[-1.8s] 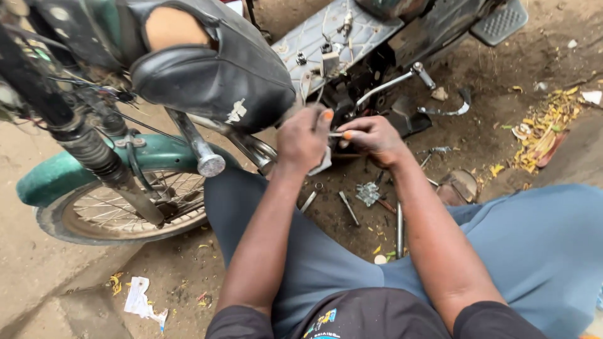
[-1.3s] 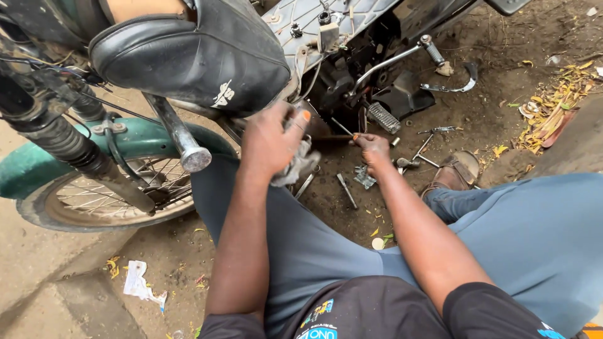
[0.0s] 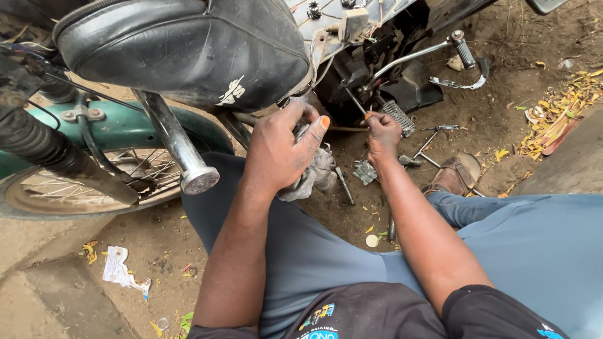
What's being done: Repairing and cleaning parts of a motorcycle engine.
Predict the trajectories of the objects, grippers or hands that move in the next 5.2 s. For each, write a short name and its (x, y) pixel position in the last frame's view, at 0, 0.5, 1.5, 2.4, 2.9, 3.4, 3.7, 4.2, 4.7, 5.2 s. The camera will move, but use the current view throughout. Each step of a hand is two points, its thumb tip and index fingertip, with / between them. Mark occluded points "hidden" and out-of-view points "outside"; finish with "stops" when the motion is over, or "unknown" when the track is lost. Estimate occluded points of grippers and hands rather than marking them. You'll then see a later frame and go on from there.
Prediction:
grey cloth rag: (313, 174) (316, 169) (339, 181) (354, 129) (325, 217) (318, 216) (316, 214) (317, 214) (319, 191) (325, 170)
long steel bolt: (356, 102) (354, 92) (364, 126) (359, 123) (357, 104) (342, 107) (342, 109) hidden hidden hidden
left hand: (324, 122)/(313, 120) (328, 119)/(317, 116) (359, 144)/(347, 132) (350, 91)/(342, 96) (366, 183)/(347, 171) (356, 184)/(341, 170) (354, 183)/(339, 170) (355, 186)/(341, 171) (346, 150)/(330, 140) (328, 144)/(322, 133)
right hand: (368, 115)/(367, 115) (366, 104)/(365, 102) (410, 78)/(387, 88) (373, 116)/(366, 113) (372, 109)/(369, 104) (354, 116)/(352, 112) (351, 117)/(349, 112) (336, 109)/(337, 107) (321, 138)/(319, 138) (320, 178)/(323, 179)

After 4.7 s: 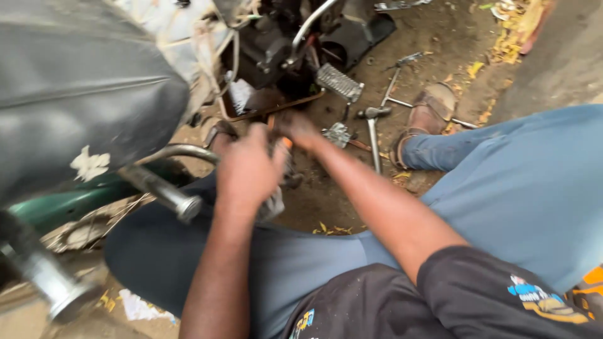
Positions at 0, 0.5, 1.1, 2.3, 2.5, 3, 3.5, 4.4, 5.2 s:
grey cloth rag: (273, 200) (280, 165) (296, 154) (275, 142) (252, 131) (266, 157) (295, 210) (264, 203) (260, 212)
long steel bolt: hidden hidden hidden (308, 129) (296, 110) (266, 115) (278, 99) (289, 74) hidden
crumpled silvery wrapper: (336, 136) (336, 136) (304, 152) (336, 212) stops
left hand: (286, 144)/(266, 137) (273, 135)/(263, 125) (296, 127)/(285, 115) (267, 102)/(255, 90) (228, 92)/(215, 77) (226, 90)/(227, 92) (307, 167)/(298, 159) (310, 183)/(308, 171) (306, 188)/(305, 179)
right hand: (274, 121)/(274, 121) (295, 157)/(299, 155) (316, 156)/(313, 152) (313, 126)/(314, 124) (314, 109)/(311, 106) (282, 137)/(275, 131) (293, 110)/(289, 105) (296, 80)/(296, 73) (290, 87)/(288, 85)

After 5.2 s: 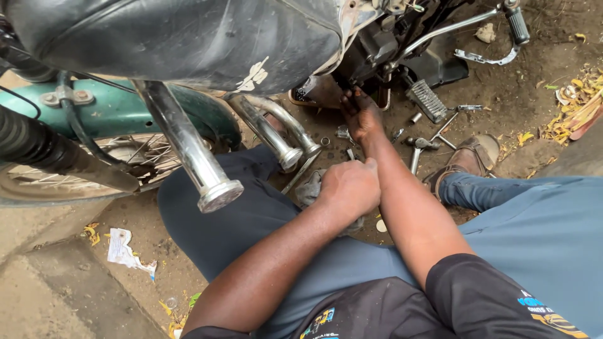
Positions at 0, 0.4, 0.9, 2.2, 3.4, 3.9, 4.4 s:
grey cloth rag: (312, 189) (314, 191) (353, 222) (390, 183) (397, 116) (394, 156) (419, 193)
long steel bolt: hidden hidden hidden hidden (385, 130) (403, 127) (451, 119)
left hand: (368, 179)/(365, 172) (372, 182)/(367, 175) (382, 185)/(370, 173) (406, 143)/(389, 131) (391, 82)/(386, 59) (393, 85)/(384, 83) (441, 126)/(431, 127)
right hand: (359, 90)/(356, 87) (356, 89)/(355, 88) (351, 95)/(348, 94) (396, 161)/(398, 163) (406, 139)/(399, 140) (415, 145)/(421, 132) (469, 134)/(477, 113)

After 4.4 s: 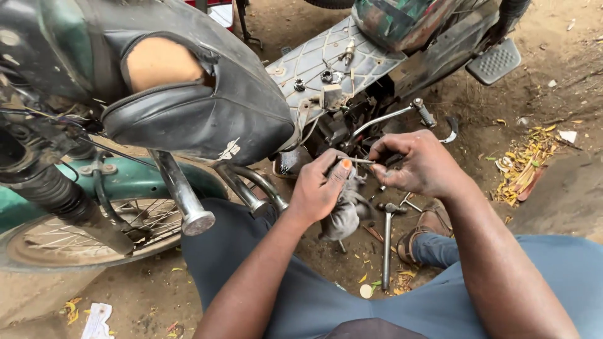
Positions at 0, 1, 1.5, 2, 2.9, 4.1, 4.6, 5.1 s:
grey cloth rag: (343, 213) (356, 179) (359, 194) (349, 189) (367, 218) (363, 214) (366, 211) (351, 179)
long steel bolt: (358, 160) (336, 151) (323, 147) (337, 151) (375, 125) (350, 115) hidden hidden
left hand: (349, 163)/(347, 166) (338, 171)/(337, 163) (303, 143)/(339, 135) (325, 145)/(357, 141) (366, 185)/(366, 186) (364, 183)/(366, 185) (365, 178)/(367, 178) (343, 147)/(346, 146)
right hand: (374, 170)/(376, 156) (364, 136)/(350, 139) (356, 165)/(353, 143) (347, 168)/(349, 151) (377, 132)/(379, 127) (355, 120)/(357, 117) (348, 120)/(352, 125) (347, 136)/(352, 137)

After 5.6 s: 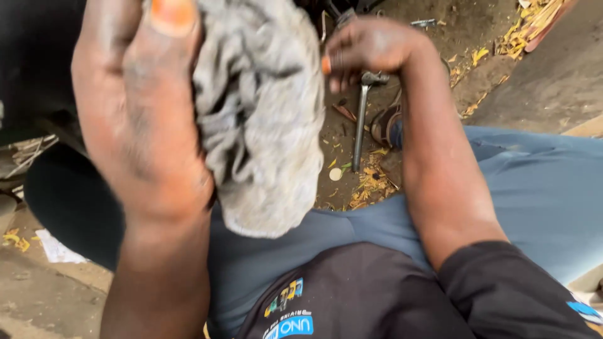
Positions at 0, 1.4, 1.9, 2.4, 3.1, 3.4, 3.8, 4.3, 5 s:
grey cloth rag: (259, 113) (153, 182) (340, 257) (300, 213) (294, 312) (311, 243) (361, 170) (363, 177) (345, 211)
short steel bolt: hidden (298, 101) hidden hidden (347, 212) (351, 203) (355, 190) (360, 176) (332, 150)
left hand: (209, 21)/(229, 23) outside/(2, 46) (368, 202)/(358, 176) (304, 183)/(296, 139) (334, 260)/(330, 198) (260, 164)/(287, 138) (340, 185)/(338, 173) (350, 208)/(330, 183) (328, 199)/(315, 187)
right hand: (325, 66)/(327, 77) (313, 116)/(314, 100) (351, 247)/(345, 205) (318, 211)/(318, 198) (366, 205)/(376, 186) (281, 251)/(310, 174) (340, 173)/(368, 151) (394, 90)/(384, 80) (337, 154)/(328, 134)

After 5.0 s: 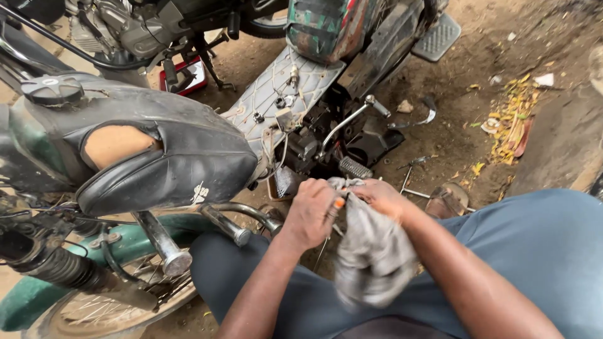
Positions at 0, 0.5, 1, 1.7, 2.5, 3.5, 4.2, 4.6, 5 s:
grey cloth rag: (369, 250) (351, 194) (367, 218) (344, 223) (320, 214) (318, 213) (308, 208) (308, 179) (308, 165)
short steel bolt: (343, 192) (336, 187) (328, 180) (360, 143) hidden hidden hidden hidden hidden
left hand: (336, 197)/(331, 198) (332, 180)/(334, 195) (315, 176)/(324, 182) (341, 187)/(344, 179) (326, 198)/(328, 190) (325, 201)/(326, 192) (307, 187)/(301, 179) (305, 167)/(302, 162) (307, 162)/(303, 156)
right hand: (353, 207)/(346, 197) (346, 193)/(346, 180) (361, 173)/(345, 181) (365, 147)/(364, 143) (335, 127)/(335, 126) (332, 129)/(333, 127) (412, 164)/(407, 166) (387, 203)/(389, 204) (379, 201)/(381, 199)

